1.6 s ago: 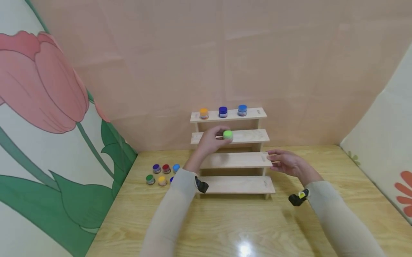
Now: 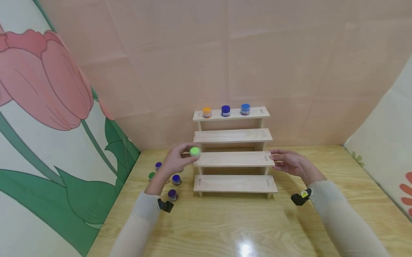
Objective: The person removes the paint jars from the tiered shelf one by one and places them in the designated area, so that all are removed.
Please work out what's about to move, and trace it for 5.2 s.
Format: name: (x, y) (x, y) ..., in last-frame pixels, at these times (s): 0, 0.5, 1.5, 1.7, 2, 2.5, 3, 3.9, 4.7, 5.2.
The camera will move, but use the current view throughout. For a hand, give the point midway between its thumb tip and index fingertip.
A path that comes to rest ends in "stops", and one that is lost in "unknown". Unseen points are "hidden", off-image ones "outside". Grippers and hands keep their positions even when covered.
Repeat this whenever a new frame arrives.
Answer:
light green paint jar: (195, 152) (186, 158) (168, 170) (166, 171) (162, 174) (159, 179) (157, 184) (157, 190) stops
left hand: (206, 151) (197, 157) (179, 169) (177, 170) (173, 173) (170, 178) (168, 183) (167, 189) (168, 191) (173, 172)

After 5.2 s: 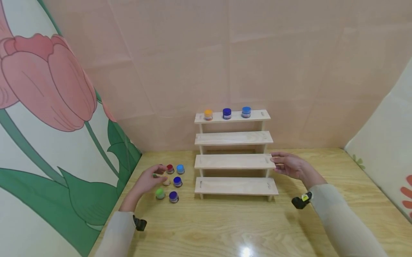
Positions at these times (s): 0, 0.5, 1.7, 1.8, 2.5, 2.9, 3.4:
left hand: (175, 173) (189, 152) (213, 115) (213, 114) (216, 112) stops

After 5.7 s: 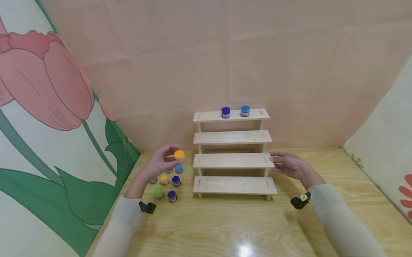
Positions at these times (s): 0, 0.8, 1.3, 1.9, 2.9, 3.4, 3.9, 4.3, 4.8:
orange paint jar: (180, 155) (158, 170) (149, 177) (146, 186) stops
left hand: (190, 156) (168, 170) (159, 177) (156, 184) (155, 190) (155, 182) (168, 160) (182, 146) (197, 133)

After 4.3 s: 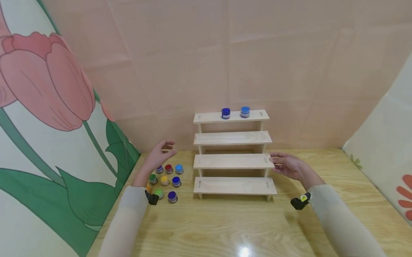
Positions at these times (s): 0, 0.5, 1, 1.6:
left hand: (183, 146) (198, 133) (208, 123) (221, 112)

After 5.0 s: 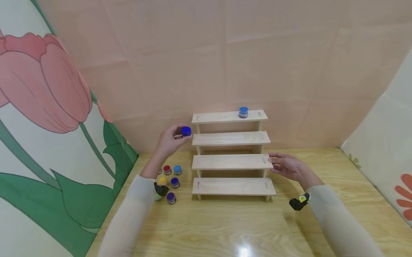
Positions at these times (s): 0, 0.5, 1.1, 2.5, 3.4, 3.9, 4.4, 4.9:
dark blue paint jar: (186, 132) (177, 142) (171, 155) (166, 195) (165, 207) (165, 210) stops
left hand: (197, 131) (187, 142) (182, 154) (176, 194) (177, 207) (177, 211) stops

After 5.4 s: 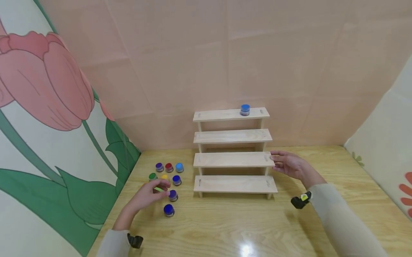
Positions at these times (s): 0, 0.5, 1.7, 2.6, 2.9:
left hand: (178, 188) (189, 172) (216, 142) (239, 119) (245, 114)

